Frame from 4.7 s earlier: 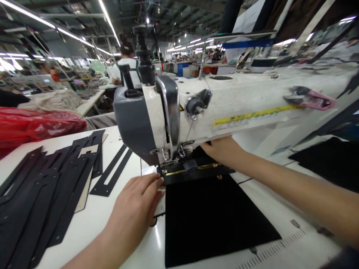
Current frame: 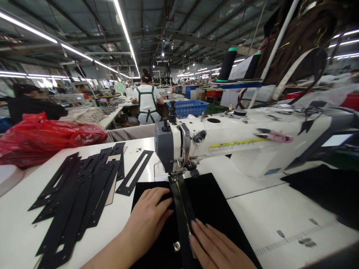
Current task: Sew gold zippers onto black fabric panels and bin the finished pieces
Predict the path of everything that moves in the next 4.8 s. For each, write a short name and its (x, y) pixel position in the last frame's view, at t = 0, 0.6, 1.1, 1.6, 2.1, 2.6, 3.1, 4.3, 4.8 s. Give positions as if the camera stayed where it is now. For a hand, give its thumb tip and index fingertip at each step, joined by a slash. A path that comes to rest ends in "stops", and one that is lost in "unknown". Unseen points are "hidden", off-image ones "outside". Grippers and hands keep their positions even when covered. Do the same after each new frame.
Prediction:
black fabric panel with gold zipper and trim: (194, 213) (204, 221) (198, 215) (217, 215) (210, 217) (211, 217) (212, 222) (211, 219) (205, 209)
left hand: (167, 208)/(175, 201) (190, 207)/(198, 195) (187, 190)/(192, 193) (175, 216)/(184, 225) (176, 203)/(182, 202) (174, 204)/(179, 206) (174, 203)/(178, 199) (173, 201)/(180, 191) (172, 202)/(178, 187)

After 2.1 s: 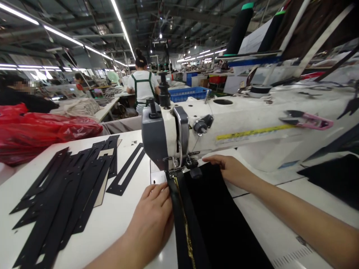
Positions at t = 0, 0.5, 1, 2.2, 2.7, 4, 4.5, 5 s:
black fabric panel with gold zipper and trim: (213, 220) (215, 222) (216, 229) (215, 224) (207, 211) (206, 198) (207, 199) (210, 209)
left hand: (173, 205)/(180, 203) (170, 207)/(177, 207) (170, 205)/(175, 200) (169, 202)/(178, 190) (168, 204)/(176, 186) (178, 245)/(181, 245) (176, 239)/(189, 239) (180, 236)/(182, 214)
right hand: (210, 170)/(202, 163) (214, 155)/(214, 171) (199, 175)/(197, 176) (183, 191)/(176, 181) (190, 228)/(180, 210) (193, 239)/(202, 260) (194, 229)/(189, 233) (196, 246)/(194, 260)

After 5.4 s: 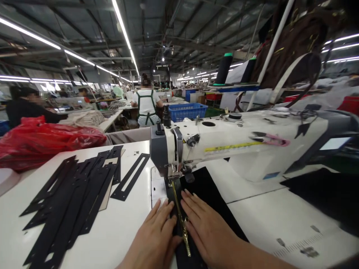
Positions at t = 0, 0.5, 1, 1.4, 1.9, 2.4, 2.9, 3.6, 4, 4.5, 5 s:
black fabric panel with gold zipper and trim: (206, 209) (202, 204) (199, 192) (196, 191) (194, 187) (193, 186) (192, 184) (199, 180) (196, 182) stops
left hand: (176, 232)/(180, 221) (173, 219)/(178, 213) (171, 203)/(177, 199) (170, 194)/(173, 195) (169, 200)/(175, 196) (168, 193)/(173, 194) (166, 193)/(170, 195) (173, 199)/(178, 202) (171, 206)/(173, 201) (170, 204)/(176, 202) (168, 199)/(174, 199)
right hand: (186, 222)/(178, 202) (184, 210)/(177, 195) (181, 192)/(172, 186) (179, 187)/(170, 184) (179, 194)/(172, 184) (177, 187)/(173, 186) (178, 187)/(174, 180) (179, 177)/(182, 180) (178, 205)/(174, 194) (179, 203)/(170, 195) (182, 195)/(174, 192)

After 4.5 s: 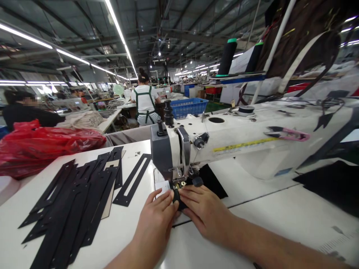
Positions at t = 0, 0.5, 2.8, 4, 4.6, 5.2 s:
black fabric panel with gold zipper and trim: (203, 183) (202, 182) (215, 197) (219, 218) (210, 219) (210, 216)
left hand: (176, 209)/(183, 207) (174, 205)/(180, 204) (174, 204)/(177, 226) (178, 207)/(183, 201) (171, 198)/(178, 195) (174, 197)/(178, 195)
right hand: (187, 207)/(176, 199) (189, 199)/(180, 196) unknown

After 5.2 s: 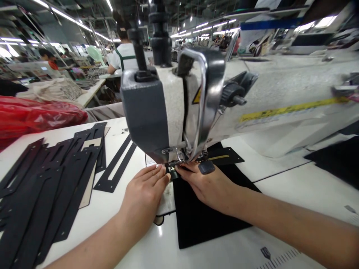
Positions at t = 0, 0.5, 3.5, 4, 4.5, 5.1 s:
black fabric panel with gold zipper: hidden hidden outside (239, 255) outside (266, 268)
black slotted trim strip: (117, 160) (117, 160) hidden hidden (131, 223) (138, 224)
right hand: (190, 174)/(175, 174) (187, 171)/(174, 171) outside outside (299, 243)/(253, 228) (222, 266)/outside

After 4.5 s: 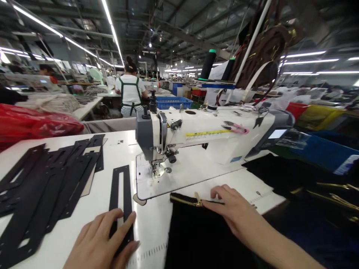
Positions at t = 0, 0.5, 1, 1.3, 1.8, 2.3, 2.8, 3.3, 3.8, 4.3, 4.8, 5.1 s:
black fabric panel with gold zipper: (210, 235) (200, 213) (187, 196) (189, 199) (190, 210) (191, 210) (191, 201) (192, 198) (190, 199) (191, 199) (191, 204) (191, 203)
black slotted trim strip: (121, 211) (126, 210) (128, 223) (130, 231) (134, 248) (159, 229) (164, 215) (162, 206) (163, 205) (163, 205) (165, 213) (163, 214)
right hand: (222, 206)/(201, 202) (179, 218)/(170, 223) (166, 199)/(153, 194) (163, 202)/(153, 192) (160, 231)/(167, 231) (167, 202)/(157, 187) (167, 199)/(157, 184) (159, 209)/(156, 182) (162, 205)/(158, 181) (161, 202)/(157, 181) (170, 202)/(158, 184) (171, 203)/(156, 187)

